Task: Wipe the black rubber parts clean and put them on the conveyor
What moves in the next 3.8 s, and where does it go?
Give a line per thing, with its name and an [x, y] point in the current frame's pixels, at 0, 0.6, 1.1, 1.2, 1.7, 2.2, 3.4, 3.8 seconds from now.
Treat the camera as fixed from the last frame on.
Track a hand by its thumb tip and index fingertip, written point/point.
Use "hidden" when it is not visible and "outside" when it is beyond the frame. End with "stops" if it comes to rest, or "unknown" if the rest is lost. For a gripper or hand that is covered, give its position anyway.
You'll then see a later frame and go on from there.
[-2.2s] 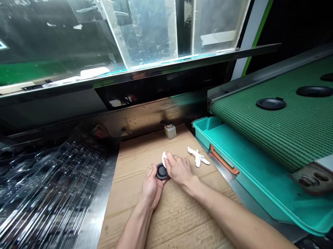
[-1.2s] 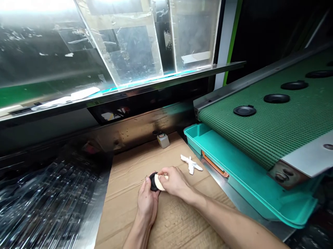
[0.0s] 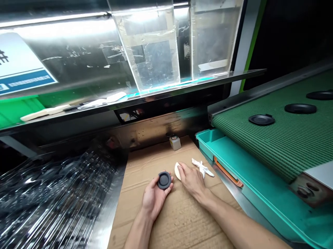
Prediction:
round black rubber cap: [164, 181] [171, 185] [172, 186] [171, 186] [166, 179] [164, 177] [175, 186] [164, 185]
left hand: [161, 176]/[164, 172] [165, 191]/[168, 196] [167, 190]/[168, 198] [166, 191]/[169, 198] [165, 179]/[163, 176] [164, 179]/[162, 177] [171, 192]/[175, 195] [161, 181]/[157, 176]

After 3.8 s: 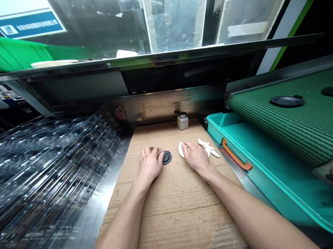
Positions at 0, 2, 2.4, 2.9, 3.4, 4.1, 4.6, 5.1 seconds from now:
round white wiping pad: [182, 149] [182, 150] [181, 150] [169, 155] [170, 146] [172, 156] [180, 159] [167, 156]
round black rubber cap: [165, 158] [146, 139] stops
round black rubber cap: [287, 101] [235, 112] [162, 159] [164, 157] [167, 154] [164, 154] [169, 155] [166, 161]
left hand: [164, 153]/[160, 148] [253, 121]/[242, 106] [165, 149]/[167, 148] [162, 152]/[161, 149] [162, 150]/[170, 146] [159, 149]/[164, 145] [165, 150]/[169, 148] [166, 151]/[171, 150]
right hand: [184, 146]/[184, 144] [187, 145]/[185, 146] [185, 146]/[184, 147] [172, 152]/[172, 144] [170, 153]/[171, 143] [174, 153]/[172, 148] [175, 157]/[173, 156] [173, 150]/[171, 145]

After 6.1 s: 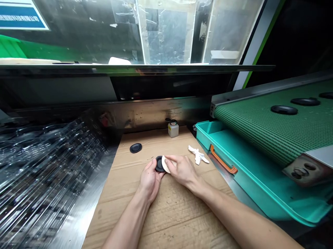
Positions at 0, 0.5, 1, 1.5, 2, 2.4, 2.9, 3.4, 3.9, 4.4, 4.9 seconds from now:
round white wiping pad: [165, 165] [169, 166] [171, 173] [161, 163] [173, 152] [172, 155] [171, 153] [171, 153] [161, 162] [173, 155] [172, 155]
round black rubber cap: [160, 164] [163, 164] [165, 166] [161, 168] [161, 165] [160, 165] [165, 166] [164, 166] [153, 163] [146, 161] [136, 182]
left hand: [156, 159]/[161, 157] [161, 158]/[166, 158] [164, 159]/[170, 158] [159, 159]/[164, 158] [156, 159]/[163, 158] [153, 158]/[162, 153] [177, 176]/[156, 147] [176, 177]/[161, 149] [155, 159]/[160, 154] [150, 157]/[145, 153] [132, 185]/[136, 168]
right hand: [165, 161]/[162, 157] [170, 161]/[166, 160] [171, 169]/[167, 169] [165, 159]/[161, 154] [175, 149]/[173, 146] [175, 152]/[174, 149] [175, 153]/[173, 150] [174, 153]/[173, 150] [164, 162]/[164, 152] [175, 154]/[174, 147] [173, 154]/[172, 149]

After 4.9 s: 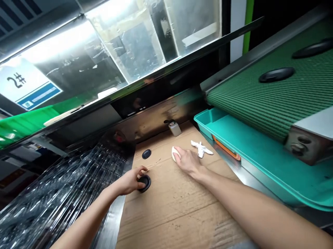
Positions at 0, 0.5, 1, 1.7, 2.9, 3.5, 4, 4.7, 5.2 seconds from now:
round white wiping pad: [175, 154] [175, 147] [175, 150] [174, 153] [160, 170] [168, 167] [171, 164] [166, 158] [171, 173]
round black rubber cap: [276, 75] [276, 75] [264, 74] [160, 164] [164, 163] [164, 164] [168, 165] stops
left hand: [145, 185]/[148, 172] [236, 94]/[226, 95] [271, 76]/[263, 72] [156, 159]/[162, 157] [157, 159]/[164, 157] [158, 158]/[164, 157] [162, 158]/[168, 157] stops

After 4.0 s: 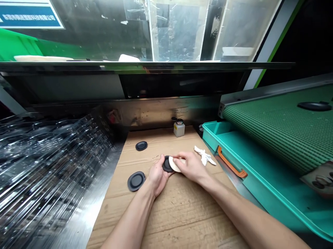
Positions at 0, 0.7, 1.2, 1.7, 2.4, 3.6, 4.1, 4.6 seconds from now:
round white wiping pad: [174, 164] [169, 156] [173, 174] [177, 167] [167, 167] [184, 152] [172, 158] [182, 154]
right hand: [174, 162]/[171, 161] [171, 159]/[171, 157] [172, 168]/[171, 169] [175, 163]/[172, 164] [172, 158]/[171, 159] [186, 147]/[184, 145] [176, 157]/[174, 151] [184, 151]/[183, 149]

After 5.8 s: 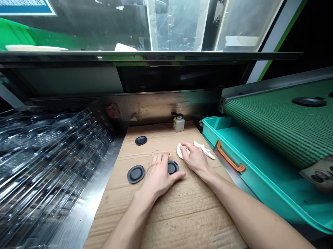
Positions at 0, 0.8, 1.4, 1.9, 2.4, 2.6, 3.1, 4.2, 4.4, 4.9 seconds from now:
round white wiping pad: [181, 151] [180, 150] [181, 149] [181, 144] [176, 149] [174, 151] [168, 157] [178, 147] [178, 155] [178, 154]
round black rubber cap: [172, 167] [140, 138] [142, 137] [141, 138] stops
round black rubber cap: [309, 102] [309, 102] [309, 102] [309, 102] [274, 98] [190, 140] [163, 155] [169, 153] [171, 153] [172, 154]
left hand: [181, 172]/[173, 155] [144, 142]/[138, 127] [146, 140]/[140, 128] [275, 92]/[262, 88] [290, 95]/[273, 93] [202, 135]/[194, 127] [161, 149]/[167, 146] [163, 148]/[169, 144] [166, 148]/[172, 144] [169, 148]/[175, 145]

